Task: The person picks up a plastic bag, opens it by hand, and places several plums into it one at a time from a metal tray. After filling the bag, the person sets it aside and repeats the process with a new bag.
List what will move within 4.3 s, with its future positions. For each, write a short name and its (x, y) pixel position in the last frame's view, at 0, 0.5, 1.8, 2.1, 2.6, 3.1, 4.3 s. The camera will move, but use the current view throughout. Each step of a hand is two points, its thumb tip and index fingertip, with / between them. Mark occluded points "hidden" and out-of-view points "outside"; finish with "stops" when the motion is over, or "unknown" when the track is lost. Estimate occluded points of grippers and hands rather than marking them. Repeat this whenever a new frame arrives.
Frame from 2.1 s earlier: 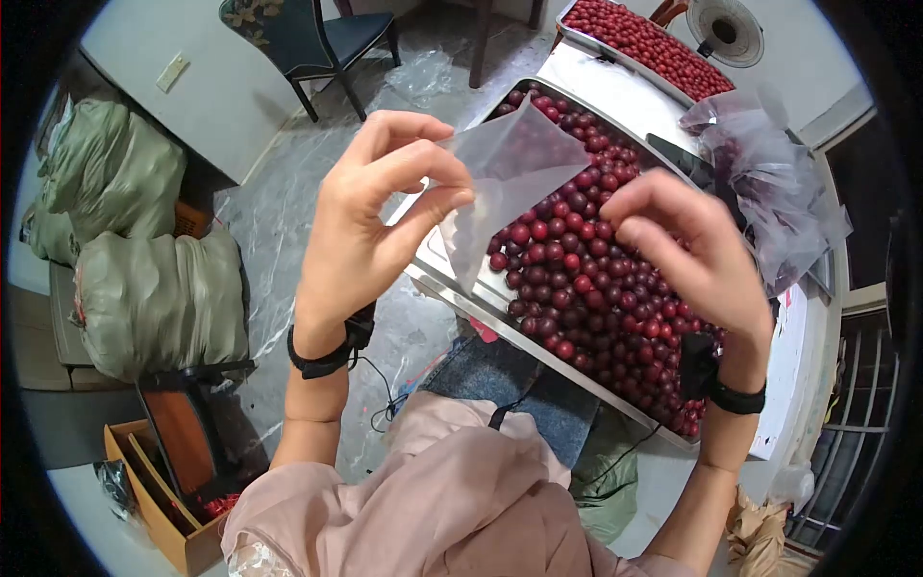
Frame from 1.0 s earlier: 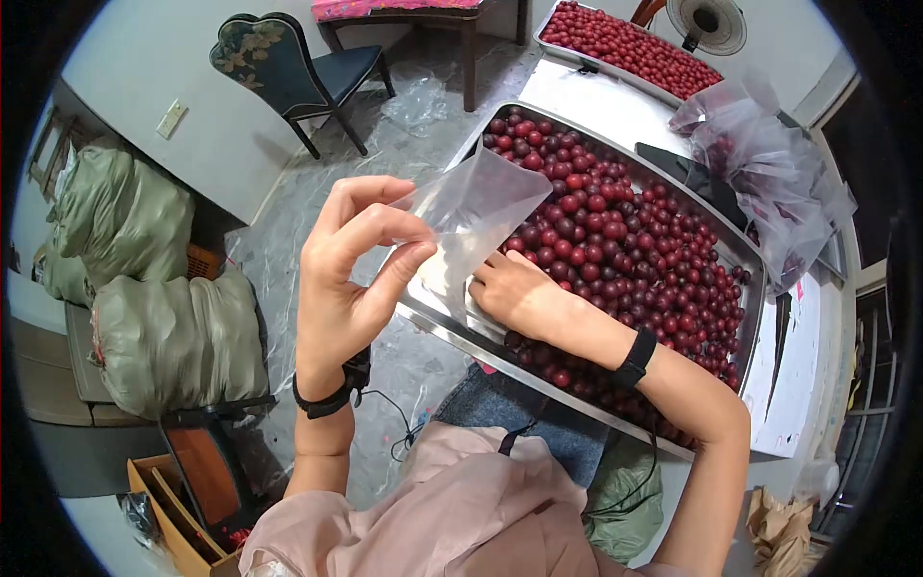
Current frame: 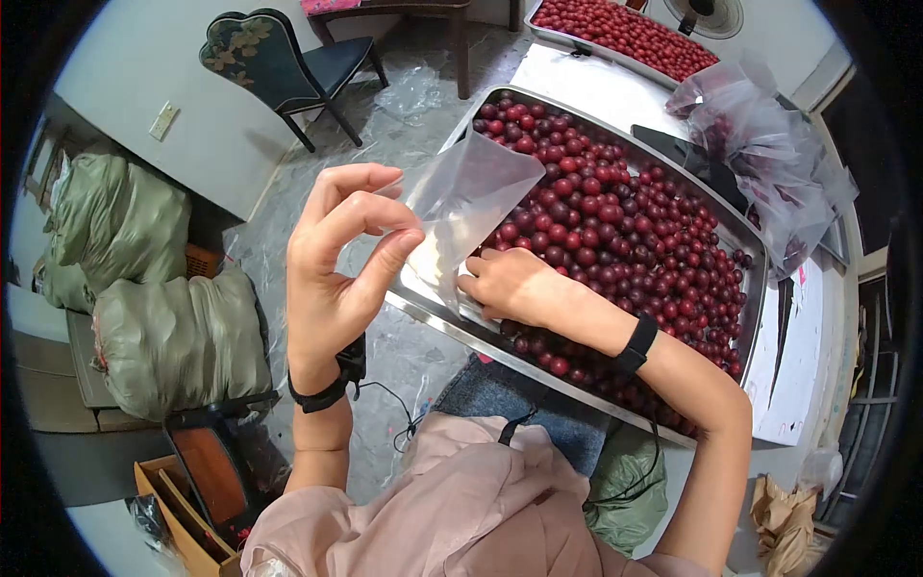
clear plastic bag: (467, 202) (472, 203) (471, 253) (474, 256) (478, 256) (471, 257) (425, 197)
red plum: hidden (579, 235) hidden (495, 258) (435, 285) hidden hidden
left hand: (415, 235)/(409, 222) (463, 269)/(431, 230) (579, 303)/(579, 270) (585, 302)/(584, 270) (587, 305)/(587, 270) (578, 302)/(580, 269) (385, 237)/(372, 223)
right hand: (487, 310)/(465, 282) (576, 259)/(566, 229) (557, 254)/(543, 234) (549, 277)/(527, 258) (607, 357)/(583, 340) (635, 382)/(611, 368) (481, 261)/(465, 249)

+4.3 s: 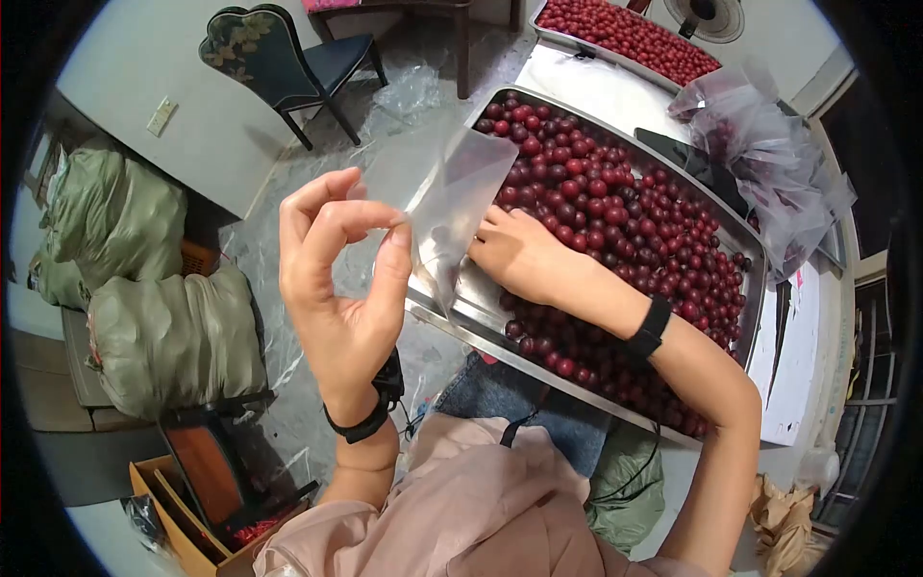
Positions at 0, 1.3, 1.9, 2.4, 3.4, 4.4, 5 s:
clear plastic bag: (444, 195) (439, 189) (450, 195) (462, 197) (390, 194) (482, 202) (441, 254)
red plum: hidden hidden hidden (465, 269) (446, 271) (409, 251) (282, 322)
left hand: (401, 235)/(389, 220) (401, 240)/(389, 228) (413, 242)/(405, 230) (429, 245)/(423, 231) (354, 249)/(343, 236) (509, 283)/(518, 260) (540, 290)/(543, 267)
right hand: (488, 261)/(472, 249) (470, 258)/(454, 248) (499, 259)/(488, 234) (587, 270)/(585, 238) (462, 284)/(447, 265) (551, 224)/(532, 194) (521, 282)/(479, 259)

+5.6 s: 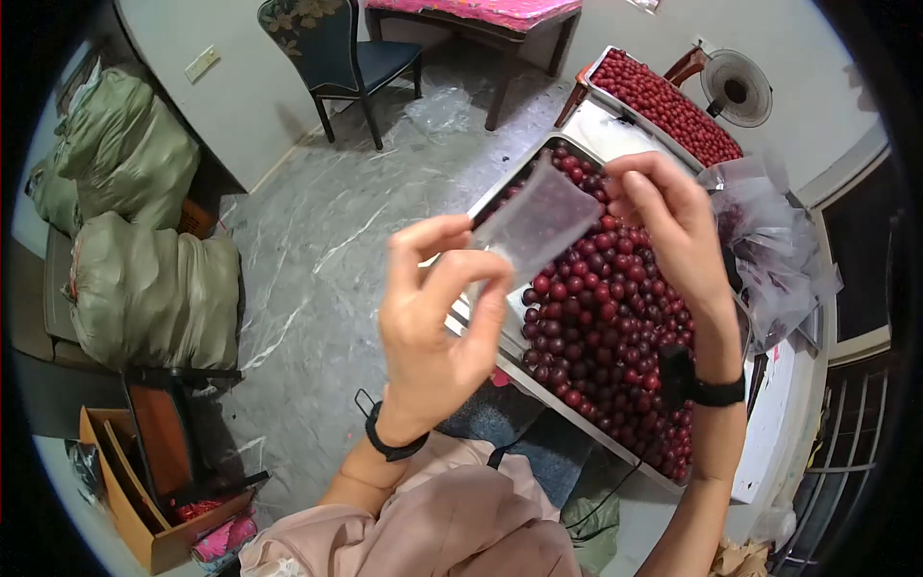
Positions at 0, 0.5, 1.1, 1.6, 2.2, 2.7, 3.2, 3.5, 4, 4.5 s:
clear plastic bag: (534, 228) (502, 223) (513, 221) (556, 232) (535, 274) (550, 245) (527, 227) (546, 227) (584, 245) (628, 281)
left hand: (499, 283)/(502, 274) (468, 273)/(462, 264) (477, 275)/(469, 268) (535, 293)/(544, 277) (603, 324)/(620, 301) (559, 296)/(574, 282) (481, 260)/(480, 250) (498, 271)/(501, 257) (543, 277)/(553, 265) (624, 331)/(645, 318)
right hand: (625, 180)/(604, 177) (499, 243)/(491, 232) (489, 234)/(481, 218) (621, 199)/(621, 177) (574, 310)/(549, 286) (545, 265)/(531, 255) (564, 236)/(558, 228) (525, 256)/(520, 239) (626, 235)/(627, 221) (678, 319)/(668, 290)

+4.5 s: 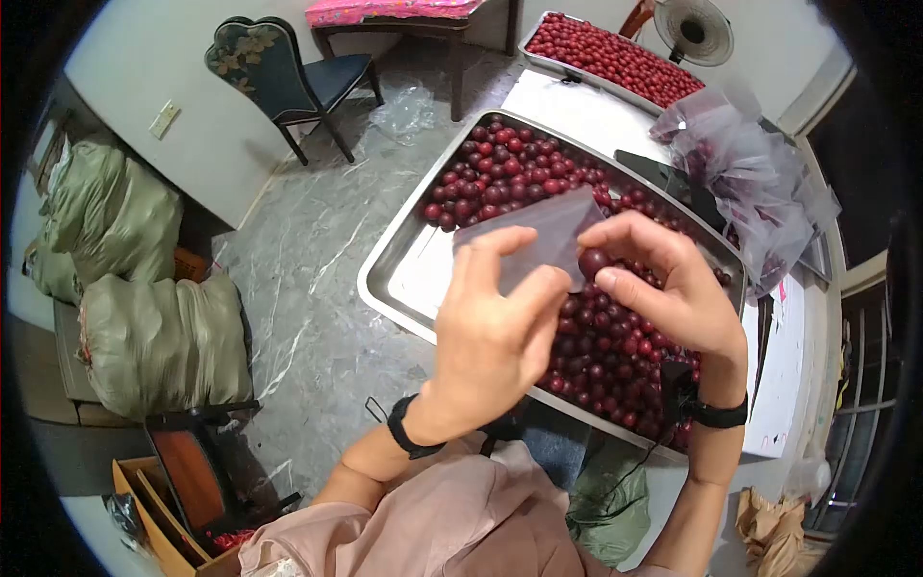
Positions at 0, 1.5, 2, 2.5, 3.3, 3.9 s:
clear plastic bag: (534, 242) (565, 245) (564, 245) (564, 248) (490, 267) (486, 265)
left hand: (544, 299)/(560, 280) (546, 297)/(562, 282) (545, 306)/(564, 289) (553, 305)/(572, 290) (583, 318)/(595, 290) (572, 312)/(588, 286)
right hand: (604, 274)/(589, 243) (629, 259)/(617, 252) (562, 323)/(579, 294) (611, 302)/(620, 279) (548, 296)/(512, 277) (540, 293)/(498, 261)

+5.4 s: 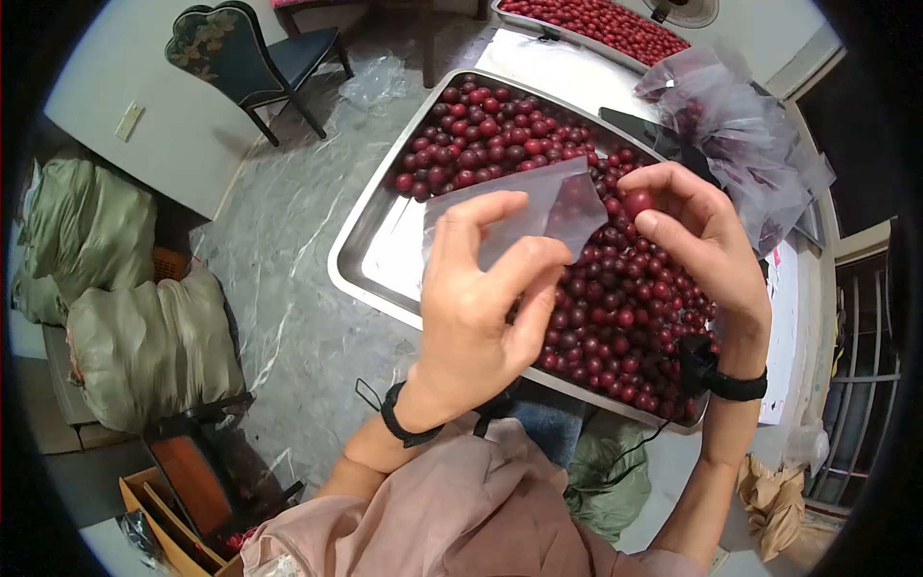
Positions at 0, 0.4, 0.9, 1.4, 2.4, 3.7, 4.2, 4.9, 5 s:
clear plastic bag: (526, 216) (463, 236) (463, 239) (467, 227) (521, 204) (488, 177) (471, 164) (464, 203) (467, 214)
red plum: (639, 203) (556, 216) (471, 233) hidden hidden hidden hidden hidden hidden
left hand: (537, 274)/(554, 255) (559, 282)/(576, 256) (572, 293)/(588, 257) (550, 281)/(569, 256) (498, 257)/(514, 238) (504, 256)/(503, 231) (477, 239)/(480, 212) (430, 309)/(387, 234) (422, 306)/(390, 235)
right hand: (638, 218)/(622, 188) (551, 235)/(522, 212) (499, 247)/(470, 226) (508, 238)/(470, 221) (577, 268)/(587, 243) (453, 264)/(426, 255) (520, 230)/(487, 218) (527, 218)/(520, 207) (533, 216)/(525, 205)

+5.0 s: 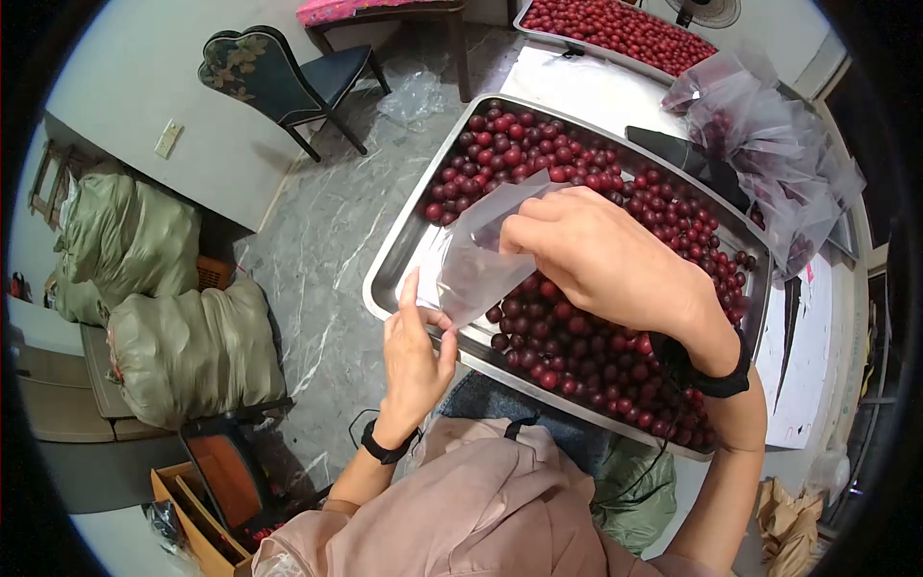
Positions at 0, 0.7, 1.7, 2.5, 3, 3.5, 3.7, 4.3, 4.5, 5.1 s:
clear plastic bag: (483, 252) (485, 238) (500, 234) (506, 235) (505, 237) (472, 260) (473, 268) (474, 251) (503, 237) (509, 237)
dark purple plum: hidden hidden hidden hidden (609, 170) (512, 267) hidden hidden hidden hidden
left hand: (447, 333)/(416, 270) (486, 321)/(423, 256) (469, 322)/(493, 297) (480, 324)/(512, 297) (489, 327)/(523, 300) (542, 332)/(573, 294) (554, 333)/(577, 290) (521, 317)/(552, 290) (502, 304)/(530, 279) (502, 300)/(528, 277)
right hand: (540, 260)/(531, 250) (523, 295)/(511, 283) (524, 151)/(516, 168) (563, 223)/(550, 212) (612, 198)/(595, 156) (533, 278)/(504, 254) (499, 291)/(479, 272) (539, 234)/(520, 237) (611, 190)/(595, 190) (603, 257)/(590, 222)

